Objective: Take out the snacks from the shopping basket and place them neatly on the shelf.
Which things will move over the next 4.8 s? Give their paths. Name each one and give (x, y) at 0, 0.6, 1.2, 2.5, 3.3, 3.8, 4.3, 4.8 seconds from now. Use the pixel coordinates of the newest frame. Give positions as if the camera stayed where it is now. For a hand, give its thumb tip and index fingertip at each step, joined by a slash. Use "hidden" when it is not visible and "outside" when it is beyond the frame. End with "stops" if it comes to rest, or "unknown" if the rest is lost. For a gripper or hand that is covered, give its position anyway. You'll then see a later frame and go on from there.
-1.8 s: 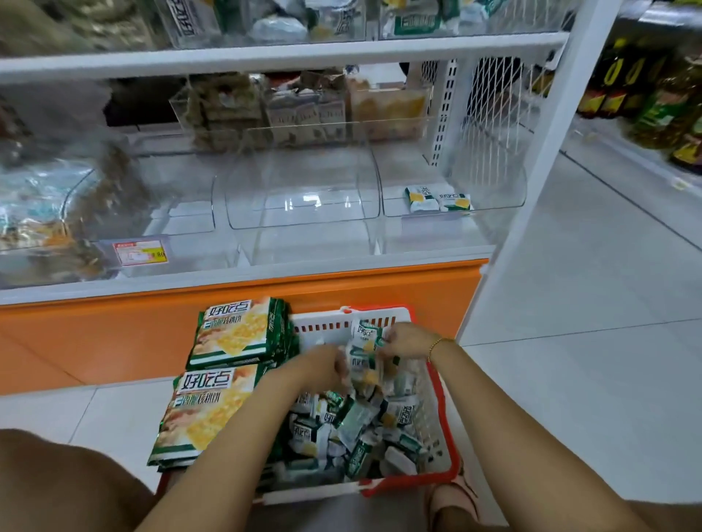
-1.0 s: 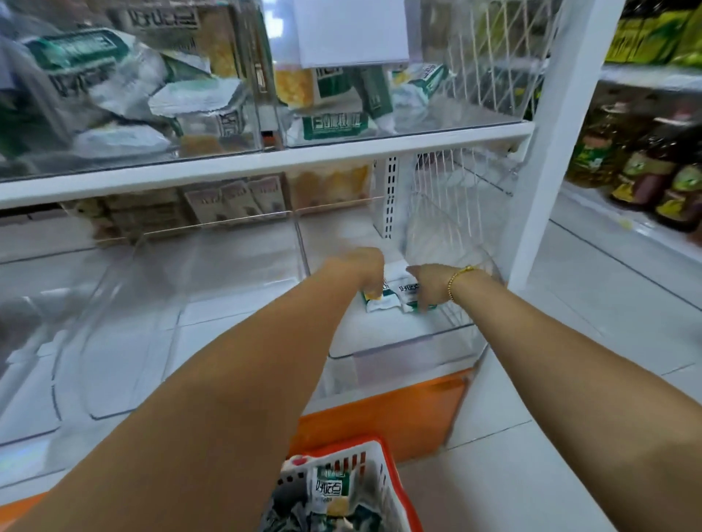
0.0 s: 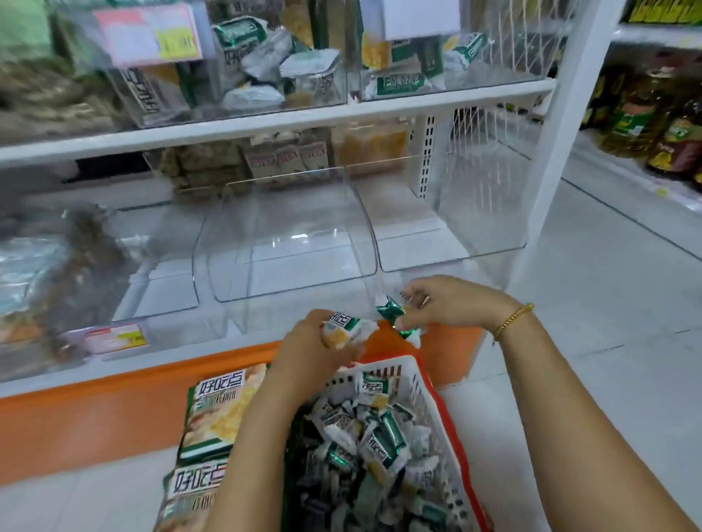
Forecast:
small green-white snack packet: (344, 328) (335, 453) hidden hidden hidden hidden hidden hidden
small green-white snack packet: (397, 313) (385, 417) hidden hidden hidden hidden hidden hidden
bunch of green-white snack packets: hidden hidden hidden hidden outside outside (306, 383) (364, 518)
bunch of green-white snack packets: hidden hidden outside outside outside outside (378, 347) (418, 530)
left hand: (366, 346)/(338, 313) (343, 476)/(335, 474) outside (187, 22)/(178, 5) outside outside (297, 374)/(300, 340) outside/(356, 513)
right hand: (390, 326)/(404, 310) (384, 400)/(399, 420) outside outside outside outside (361, 357)/(374, 329) (418, 530)/(409, 510)

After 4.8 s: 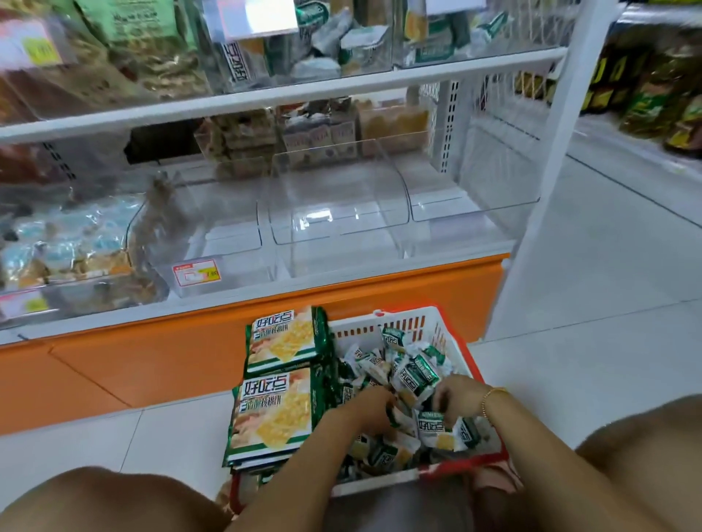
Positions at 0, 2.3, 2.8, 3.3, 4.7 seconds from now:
bunch of green-white snack packets: hidden outside (312, 15) outside (394, 331)
bunch of green-white snack packets: hidden outside (418, 3) outside (418, 334)
left hand: (394, 434)/(392, 415) outside/(327, 9) (313, 27)/(312, 38) outside (387, 339)/(389, 329)

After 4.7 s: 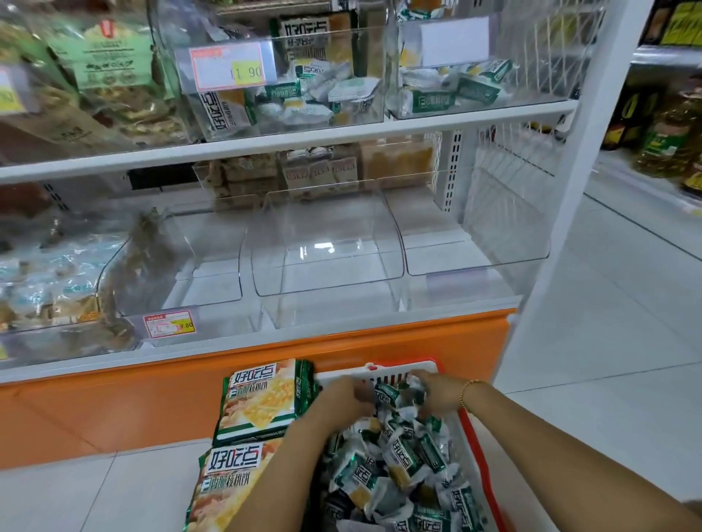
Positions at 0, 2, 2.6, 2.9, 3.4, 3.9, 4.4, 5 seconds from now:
bunch of green-white snack packets: hidden (221, 53) (257, 33) (303, 70) (305, 72) (310, 85) (313, 51) (323, 299)
bunch of pale green snack packets: (346, 91) (332, 100) outside outside outside outside outside (403, 293)
left hand: (375, 408)/(379, 394) (212, 37)/(231, 49) (275, 9)/(245, 20) (304, 54)/(287, 56) (306, 70)/(294, 61) (307, 89)/(295, 82) (322, 48)/(310, 38) (337, 312)/(327, 281)
right hand: (421, 413)/(407, 372) (305, 82)/(325, 85) outside outside outside outside outside (386, 286)/(381, 265)

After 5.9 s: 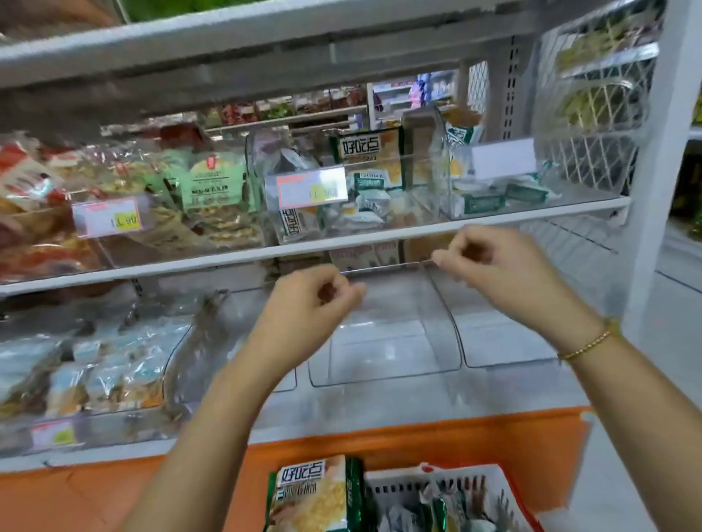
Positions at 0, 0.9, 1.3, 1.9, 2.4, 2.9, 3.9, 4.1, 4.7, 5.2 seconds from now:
bunch of green-white snack packets: hidden hidden hidden (304, 147) (321, 173) (329, 179) (343, 175) (335, 153) (364, 305) outside
bunch of green-white snack packets: hidden (360, 211) (355, 167) (359, 171) (360, 165) (367, 161) (377, 133) (379, 110) (446, 284) outside
left hand: (365, 287)/(342, 310) (300, 178)/(304, 185) (303, 182)/(307, 187) (298, 115)/(300, 122) (308, 152)/(307, 164) (328, 187)/(326, 166) (332, 192)/(335, 178) (337, 162)/(338, 132) (372, 341)/(374, 291) outside
right hand: (432, 257)/(454, 274) (356, 193)/(357, 194) (349, 175)/(352, 176) (347, 161)/(376, 156) (345, 168)/(357, 167) (355, 159)/(363, 151) (358, 137)/(375, 124) (356, 106)/(380, 89) (439, 284)/(448, 281) outside

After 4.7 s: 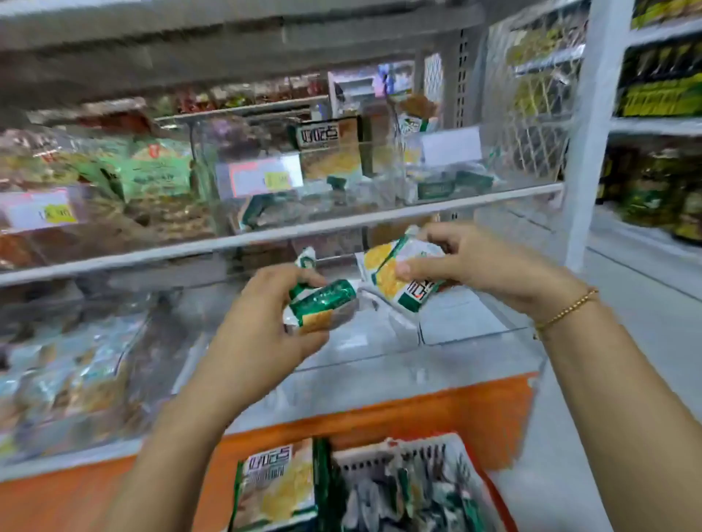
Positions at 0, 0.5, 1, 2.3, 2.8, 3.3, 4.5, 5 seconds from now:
bunch of green-white snack packets: (320, 298) outside hidden hidden hidden hidden hidden hidden
bunch of green-white snack packets: (399, 274) (439, 511) hidden hidden hidden hidden hidden hidden
bunch of pale green snack packets: hidden hidden (345, 196) (345, 196) (343, 201) (330, 175) (340, 95) (334, 60)
bunch of green-white snack packets: hidden hidden hidden hidden hidden hidden (295, 172) (271, 98)
left hand: (329, 333)/(329, 284) outside (347, 315)/(326, 339) (302, 170)/(321, 163) unknown
right hand: (391, 274)/(402, 271) (425, 514)/(457, 527) (380, 274)/(395, 288) (323, 166)/(345, 166) (317, 190)/(342, 179) (317, 189)/(319, 176) (331, 105)/(335, 47) (324, 77)/(336, 28)

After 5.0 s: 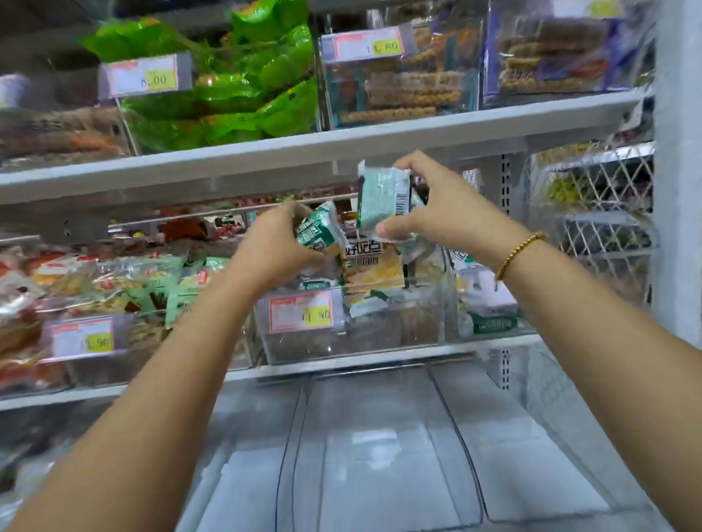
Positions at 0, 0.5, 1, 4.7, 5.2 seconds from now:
bunch of pale green snack packets: (386, 205) outside outside hidden hidden
bunch of green-white snack packets: (320, 233) outside outside hidden hidden
bunch of green-white snack packets: hidden hidden hidden (324, 276) (307, 217)
bunch of green-white snack packets: hidden hidden hidden (357, 230) (368, 200)
left hand: (333, 256)/(312, 210) outside outside (335, 289)/(318, 267) (325, 231)/(283, 189)
right hand: (375, 222)/(389, 177) outside outside (365, 245)/(376, 219) (348, 214)/(377, 188)

